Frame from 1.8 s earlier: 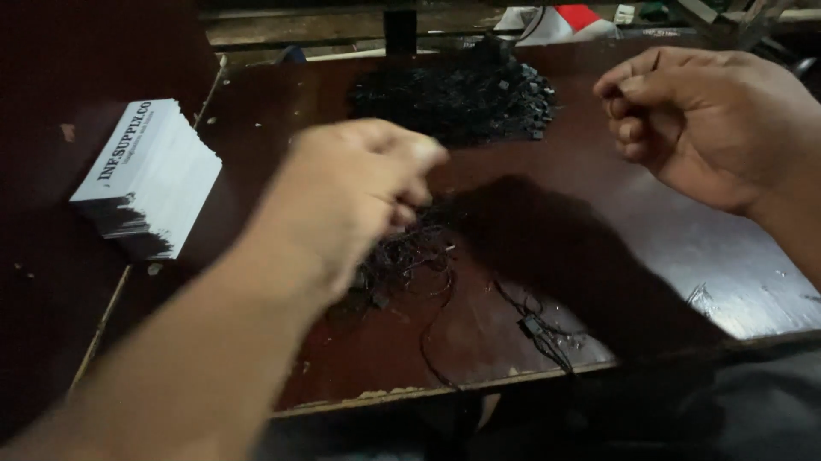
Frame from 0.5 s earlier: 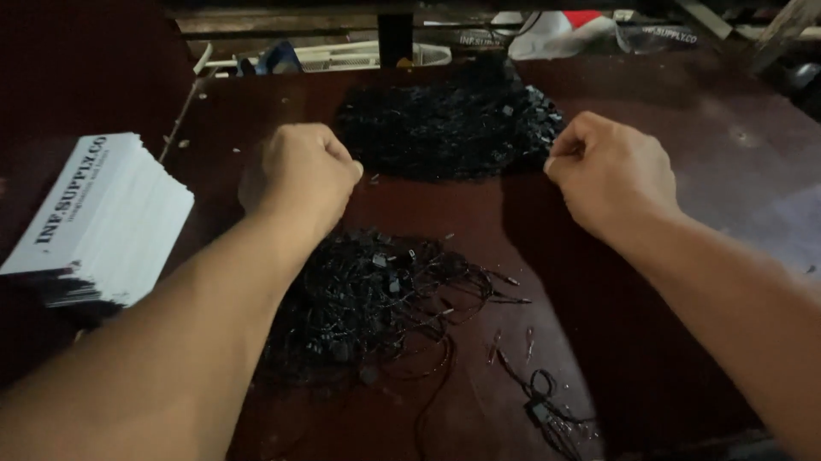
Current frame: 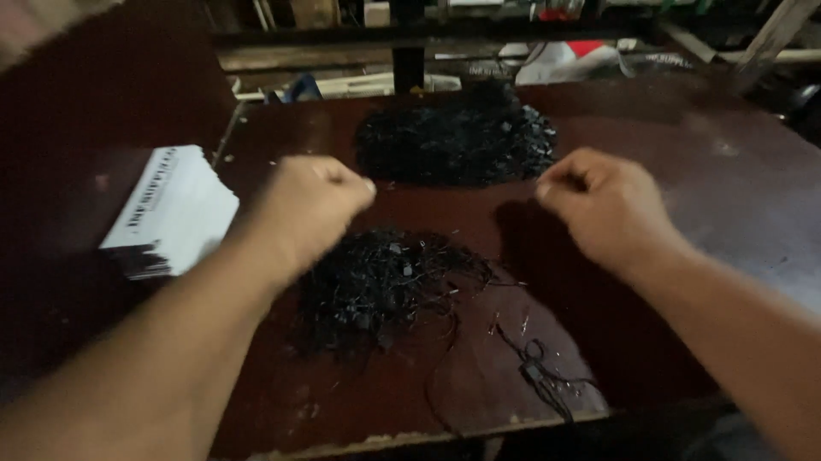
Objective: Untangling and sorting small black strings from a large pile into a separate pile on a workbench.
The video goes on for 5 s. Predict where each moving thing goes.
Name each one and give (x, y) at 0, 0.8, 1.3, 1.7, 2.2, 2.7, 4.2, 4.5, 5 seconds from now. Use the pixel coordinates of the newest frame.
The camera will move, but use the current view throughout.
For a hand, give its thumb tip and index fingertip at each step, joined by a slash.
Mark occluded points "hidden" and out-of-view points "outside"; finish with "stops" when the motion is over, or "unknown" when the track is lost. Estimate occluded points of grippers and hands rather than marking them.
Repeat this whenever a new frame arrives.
tangled clump of black strings: (375, 284) (375, 284) (401, 279) stops
black tag string: hidden hidden (452, 207) (455, 177) (463, 175) (438, 193) (435, 184) (433, 197) (460, 192)
left hand: (372, 192)/(369, 205) (320, 217)/(310, 234) (447, 200)/(442, 225) (467, 204)/(477, 193) (387, 188)/(402, 214) (255, 246)/(304, 223) (427, 187)/(427, 183) (422, 194)/(420, 190) (388, 182)/(372, 148)
right hand: (543, 190)/(544, 192) (548, 226)/(535, 221) (452, 219)/(454, 188) (461, 176)/(463, 190) (532, 163)/(527, 148) (569, 133)/(568, 157) (447, 194)/(445, 217) (412, 206)/(414, 191) (469, 168)/(453, 177)

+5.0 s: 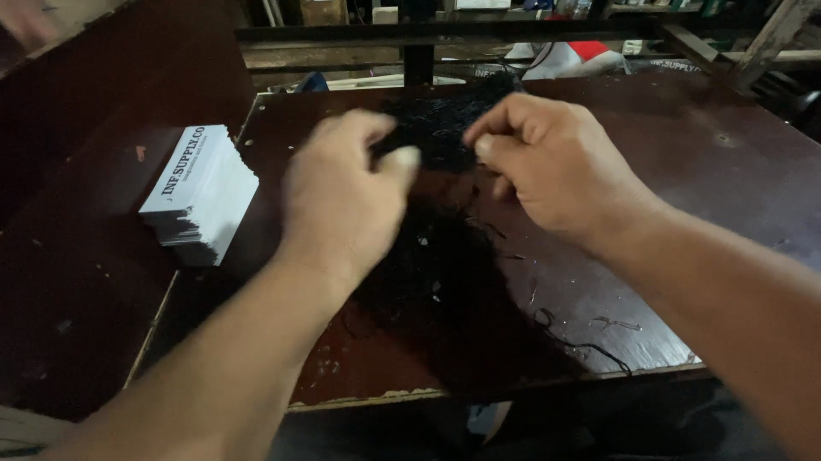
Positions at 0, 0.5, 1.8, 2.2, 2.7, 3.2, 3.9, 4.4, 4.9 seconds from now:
black tag string: (475, 166) (472, 169) (470, 159) (498, 181) (466, 165) (466, 163) (469, 158) hidden hidden
left hand: (408, 154)/(392, 123) (453, 163)/(440, 192) (373, 158)/(379, 173) (398, 186)/(404, 210) (368, 168)/(371, 177) (356, 166)/(380, 174) (361, 158)/(378, 167) (350, 180)/(358, 190) (343, 211)/(348, 221)
right hand: (484, 143)/(468, 152) (485, 172)/(482, 158) (569, 155)/(564, 156) (600, 168)/(588, 176) (563, 160)/(563, 170) (558, 160)/(554, 172) (573, 147)/(563, 154) (574, 182)/(573, 198) (576, 184)/(574, 195)

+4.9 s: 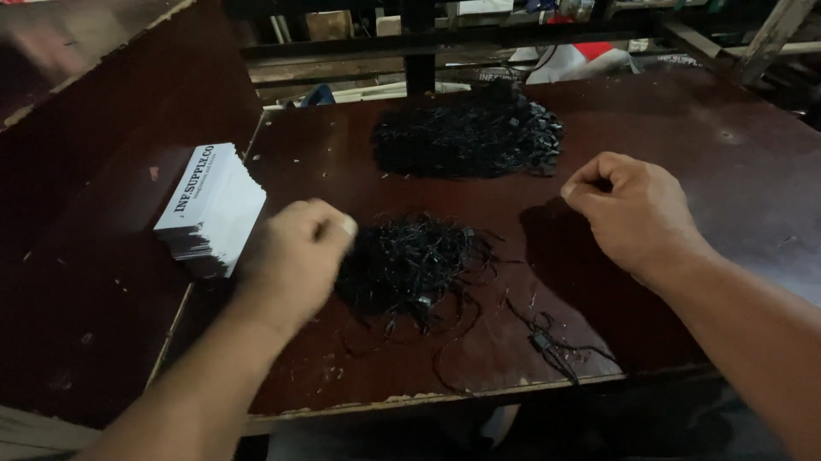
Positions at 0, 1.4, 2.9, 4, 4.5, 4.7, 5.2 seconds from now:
tangled clump of black strings: (410, 266) (403, 250) stops
black tag string: hidden hidden (474, 195) (484, 185) (475, 177) stops
left hand: (344, 223)/(349, 233) (380, 212)/(378, 218) (380, 239)/(399, 214) (382, 187)/(389, 211) (380, 170)/(382, 189) (381, 184)/(390, 191) (395, 169)/(395, 176)
right hand: (570, 190)/(569, 201) (527, 194)/(524, 187) (526, 168)/(520, 166) (587, 180)/(584, 189) (564, 174)/(560, 182) (564, 173)/(560, 184) (559, 166)/(562, 165)

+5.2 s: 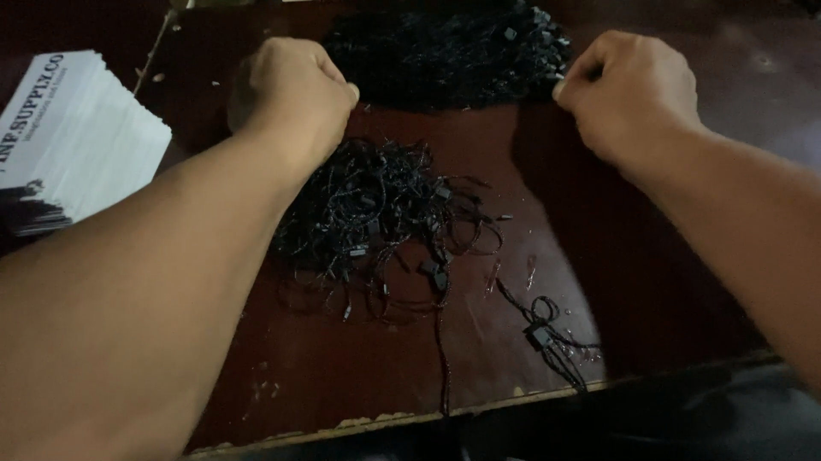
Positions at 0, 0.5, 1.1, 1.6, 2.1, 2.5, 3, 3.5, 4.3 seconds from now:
tangled clump of black strings: (359, 207) (359, 207) (359, 207) (381, 238) (388, 221) stops
black tag string: hidden hidden hidden hidden (456, 160) (468, 146) (447, 160) (468, 157) (474, 145)
left hand: (349, 91)/(349, 101) (352, 106)/(350, 143) (340, 162)/(357, 136) (387, 129)/(375, 133) (374, 160)/(375, 166) (364, 159)/(368, 161) (367, 158)/(368, 165) (360, 154)/(362, 156) (357, 154)/(359, 158)
right hand: (565, 91)/(569, 89) (527, 135)/(523, 132) (474, 148)/(465, 150) (457, 156)/(460, 162) (481, 148)/(493, 150) (504, 128)/(510, 139) (477, 157)/(476, 166) (507, 153)/(508, 145) (532, 141)/(507, 136)

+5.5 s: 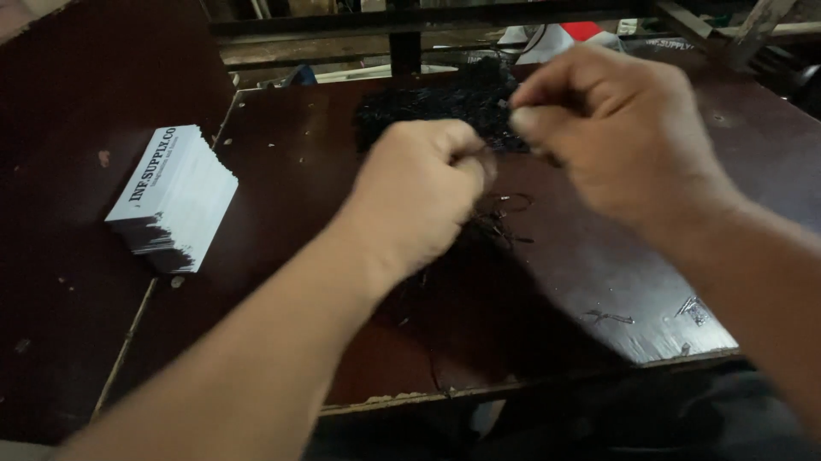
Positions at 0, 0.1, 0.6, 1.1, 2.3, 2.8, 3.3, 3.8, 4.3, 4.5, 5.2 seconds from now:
tangled clump of black strings: (436, 256) (436, 256) (436, 256) (436, 256) (436, 256) (400, 246) (401, 243) (378, 225) stops
black tag string: (503, 138) (507, 133) (474, 169) (462, 158) hidden hidden hidden hidden hidden hidden hidden
black tag string: hidden hidden hidden hidden hidden (477, 210) (493, 194) (535, 163) (544, 170) (572, 167) (465, 167)
left hand: (488, 165)/(496, 184) (456, 150)/(457, 168) (378, 159)/(378, 185) (364, 151)/(367, 167) (391, 175)/(382, 205) (389, 203)/(387, 205) (386, 197)/(386, 203) (508, 206)/(527, 133) (558, 222)/(575, 181) (542, 185)/(543, 207) (364, 171)/(368, 186)
right hand: (517, 117)/(515, 110) (561, 111)/(559, 102) (574, 164)/(573, 167) (559, 157)/(548, 163) (491, 203)/(487, 192) (496, 213)/(505, 205) (525, 177)/(529, 193) (534, 166)/(545, 165) (544, 151)/(548, 158) (609, 123)/(609, 139) (561, 166)/(559, 164)

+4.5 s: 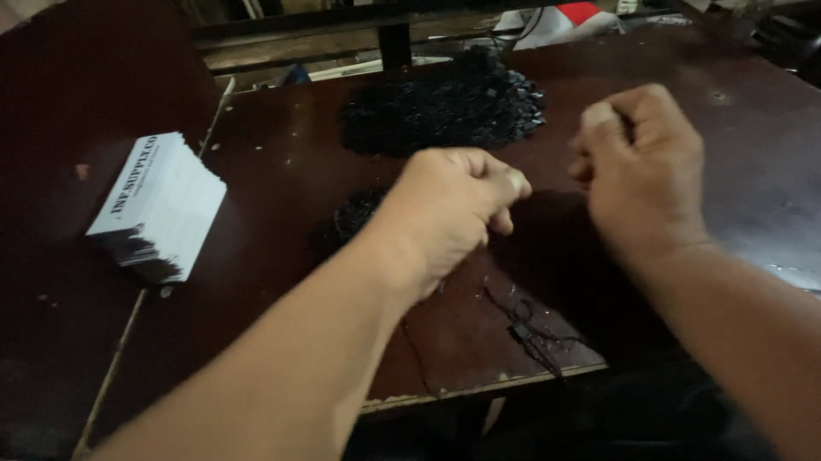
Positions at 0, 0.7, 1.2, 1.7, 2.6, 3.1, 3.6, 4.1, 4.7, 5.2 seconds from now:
tangled clump of black strings: (359, 224) (359, 224) (359, 224) (359, 224) (388, 240) (386, 242) (385, 243) (387, 243) (389, 243) (404, 258)
black tag string: (554, 156) (447, 162) (444, 158) (443, 147) hidden hidden hidden hidden hidden hidden
black tag string: hidden hidden hidden hidden hidden hidden (425, 220) (428, 211) (456, 195) (460, 176)
left hand: (522, 177)/(524, 200) (344, 171)/(348, 187) (345, 170)/(351, 176) (351, 156)/(356, 164) (379, 196)/(365, 199) (378, 204)/(369, 202) (373, 201)/(374, 204) (381, 218)/(369, 203) (373, 213)/(369, 204) (416, 179)/(400, 114)
right hand: (593, 109)/(593, 125) (546, 155)/(545, 153) (539, 150)/(540, 144) (533, 134)/(537, 138) (468, 221)/(462, 194) (449, 201)/(439, 177) (430, 223)/(429, 219) (437, 212)/(451, 211) (486, 190)/(494, 183) (483, 164)/(466, 166)

